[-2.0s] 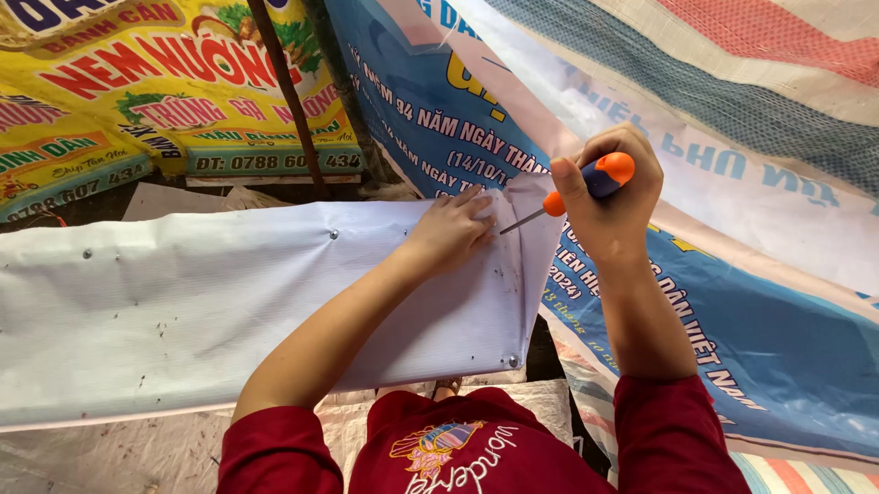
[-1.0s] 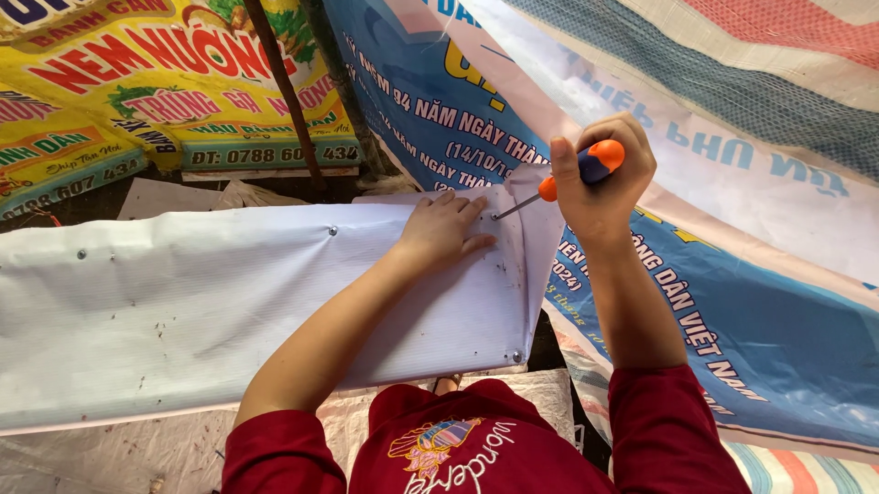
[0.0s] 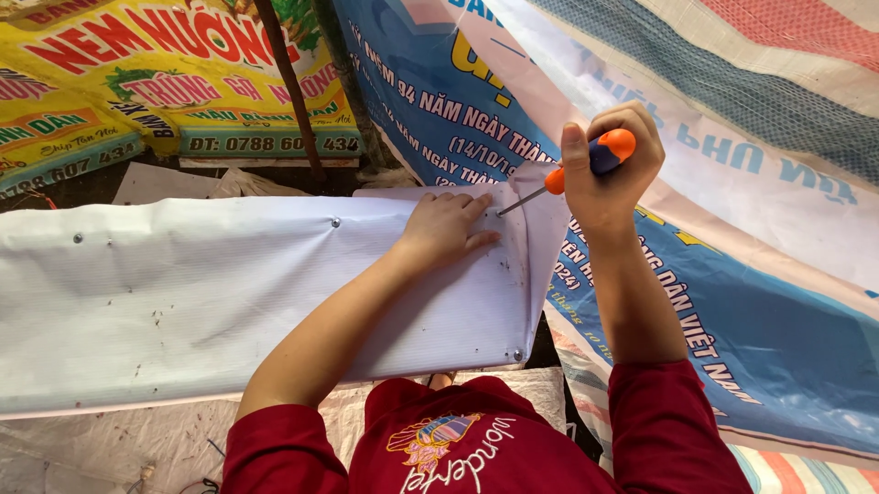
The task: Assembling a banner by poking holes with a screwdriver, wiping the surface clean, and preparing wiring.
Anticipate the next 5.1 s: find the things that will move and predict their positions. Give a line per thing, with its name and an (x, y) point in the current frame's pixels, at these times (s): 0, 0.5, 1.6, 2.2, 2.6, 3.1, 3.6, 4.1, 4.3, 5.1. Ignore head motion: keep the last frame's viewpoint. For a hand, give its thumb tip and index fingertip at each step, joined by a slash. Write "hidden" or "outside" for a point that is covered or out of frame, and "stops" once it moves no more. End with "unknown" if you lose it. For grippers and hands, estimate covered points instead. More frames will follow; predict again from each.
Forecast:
orange and blue screwdriver: (591, 162) (590, 155) (561, 140) (539, 152) (544, 158) (595, 164) (687, 117) (478, 161) (477, 164) (447, 155)
left hand: (501, 234)/(490, 196) (507, 220)/(513, 213) (528, 218)/(532, 181) (512, 197)/(521, 200) (538, 197)/(534, 190) (474, 204)/(473, 158) (339, 240)/(328, 214) (434, 235)/(442, 219) (438, 231)/(445, 214) (438, 224)/(444, 199)
right hand: (568, 120)/(590, 147) (570, 112)/(590, 138) (573, 124)/(583, 101) (543, 163)/(550, 111) (525, 158)/(563, 86) (590, 134)/(592, 133) (669, 113)/(651, 104) (459, 157)/(455, 180) (453, 160)/(450, 182) (429, 170)/(434, 154)

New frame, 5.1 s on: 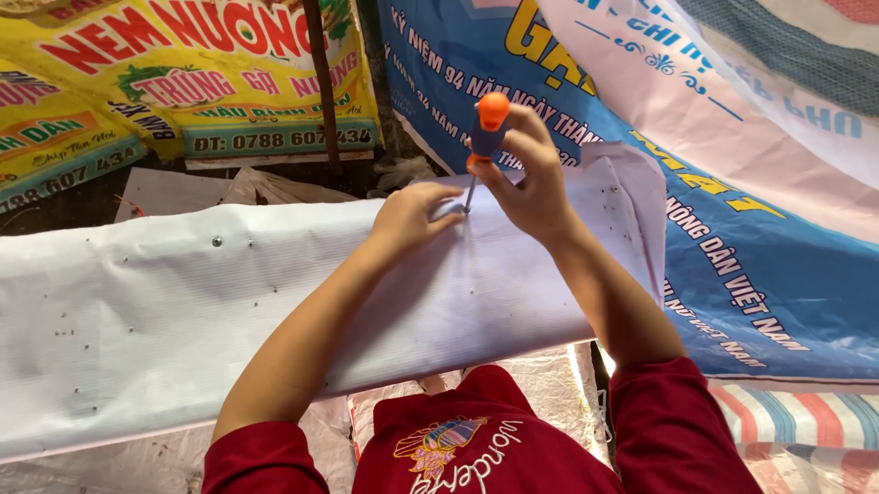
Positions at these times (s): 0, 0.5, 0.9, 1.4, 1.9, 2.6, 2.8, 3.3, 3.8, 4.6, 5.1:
orange and blue screwdriver: (483, 145) (480, 135) (485, 119) (485, 125) (491, 148) (469, 147) (476, 138) (462, 137) (497, 147) (482, 143) (513, 145)
left hand: (459, 219)/(462, 194) (473, 187)/(469, 193) (483, 185)/(478, 147) (479, 182)/(477, 182) (486, 194)/(467, 183) (467, 198)/(466, 197) (467, 202)/(463, 192) (470, 195)/(462, 194) (480, 204)/(479, 156) (478, 197)/(470, 139) (463, 212)/(455, 126)
right hand: (467, 162)/(469, 146) (457, 164)/(461, 117) (466, 143)/(481, 118) (497, 135)/(479, 99) (455, 160)/(488, 146) (467, 165)/(463, 127) (464, 168)/(466, 133) (496, 159)/(497, 87) (457, 168)/(487, 145) (441, 178)/(470, 142) (470, 162)/(515, 131)

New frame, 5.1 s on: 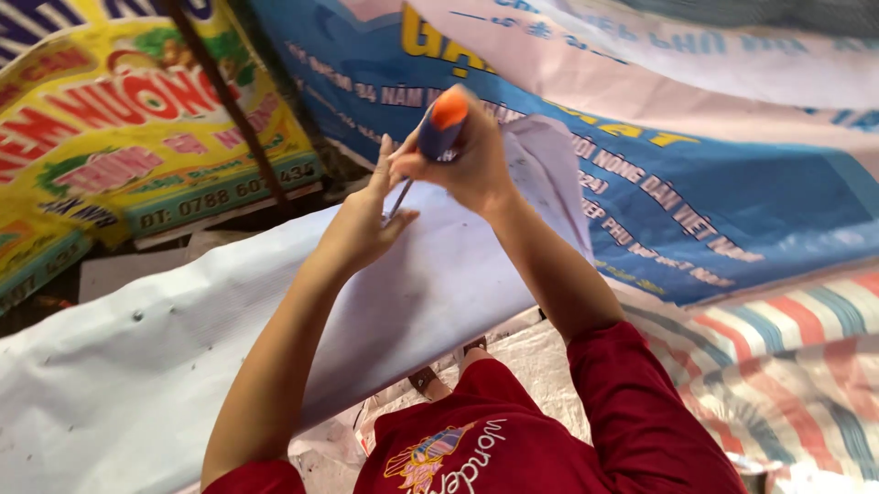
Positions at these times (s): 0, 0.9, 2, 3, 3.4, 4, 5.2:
orange and blue screwdriver: (431, 144) (591, 205) (126, 258) (135, 272) (134, 272) (132, 273) (84, 283)
left hand: (411, 219)/(383, 138) (157, 412)/(119, 410) (197, 440)/(175, 444) (180, 336)/(176, 313) (200, 321)/(201, 309) (202, 312)/(204, 310) (177, 316)/(173, 311)
right hand: (395, 169)/(430, 131) (646, 186)/(581, 179) (114, 254)/(109, 228) (129, 272)/(124, 251) (128, 273)/(126, 249) (122, 276)/(124, 250) (38, 309)/(63, 261)

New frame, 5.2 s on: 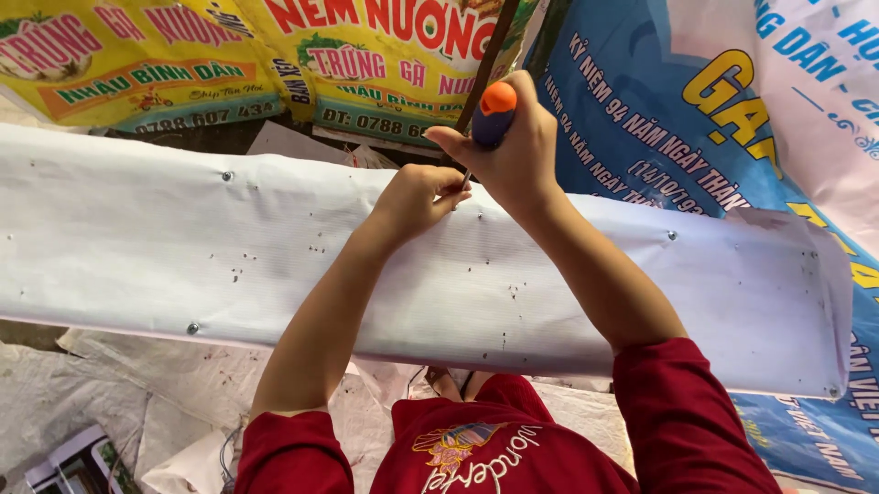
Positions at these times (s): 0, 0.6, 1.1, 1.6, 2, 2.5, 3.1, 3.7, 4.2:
orange and blue screwdriver: (486, 130) (501, 124) (483, 143) (462, 157) (487, 123) (491, 130) (466, 120) (451, 126) (497, 138)
left hand: (464, 197)/(464, 191) (484, 201)/(470, 174) (470, 193)/(472, 178) (461, 198)/(462, 205) (469, 198)/(457, 195) (474, 197)/(457, 192) (459, 186)/(466, 163) (455, 191)/(463, 160) (464, 199)/(454, 177)
right hand: (430, 135)/(491, 102) (461, 123)/(536, 88) (462, 166)/(484, 99) (452, 175)/(454, 79) (452, 161)/(487, 64) (454, 160)/(483, 109) (452, 148)/(447, 100) (455, 143)/(450, 86) (444, 162)/(485, 141)

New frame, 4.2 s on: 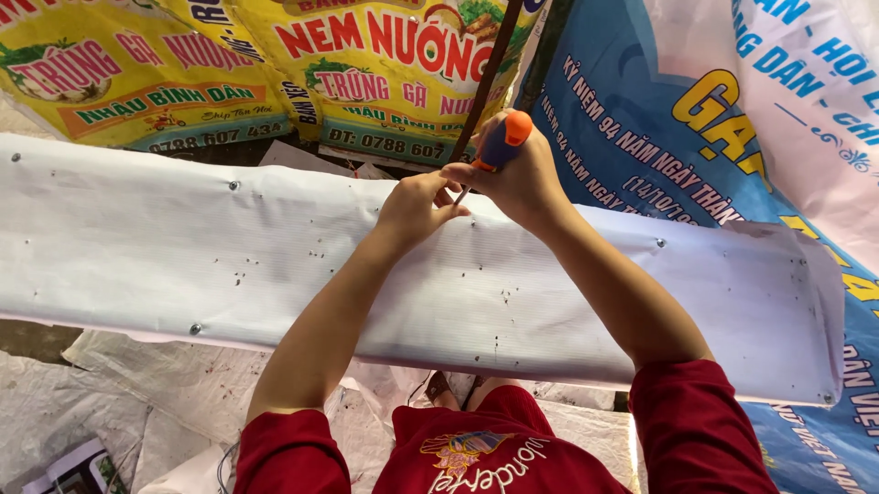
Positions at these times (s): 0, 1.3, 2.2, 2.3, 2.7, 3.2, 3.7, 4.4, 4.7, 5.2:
orange and blue screwdriver: (493, 155) (548, 127) (301, 173) (277, 161) (300, 158) (351, 183) stops
left hand: (465, 213)/(456, 192) (400, 269)/(393, 228) (333, 324)/(346, 308) (363, 333)/(361, 308) (334, 388)/(335, 379) (307, 245)/(321, 225) (325, 229)/(338, 230) (329, 229)/(340, 231) (329, 231)/(341, 231) (319, 235)/(338, 228)
right hand: (443, 177)/(482, 158) (519, 116)/(544, 129) (298, 190)/(282, 186) (281, 177)/(252, 154) (286, 161)/(290, 148) (338, 181)/(341, 171) (336, 183)/(340, 174) (335, 185)/(339, 177) stops

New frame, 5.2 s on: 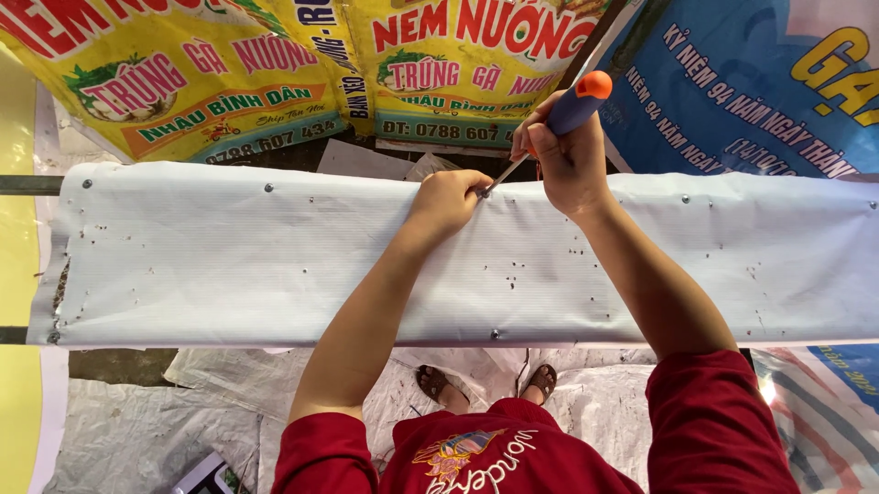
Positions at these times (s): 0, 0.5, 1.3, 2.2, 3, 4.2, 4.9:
orange and blue screwdriver: (558, 121) (519, 141) (511, 116) (489, 110) (510, 121) (496, 102) (490, 118)
left hand: (471, 194)/(488, 184) (507, 197)/(492, 178) (509, 196)/(492, 184) (495, 182)/(495, 182) (501, 187)/(489, 185) (476, 181)/(487, 133) (479, 182)/(490, 155)
right hand: (532, 128)/(543, 114) (472, 165)/(508, 116) (476, 124)/(532, 91) (492, 151)/(506, 72) (471, 139)/(502, 130) (473, 135)/(487, 112) (499, 129)/(494, 100)

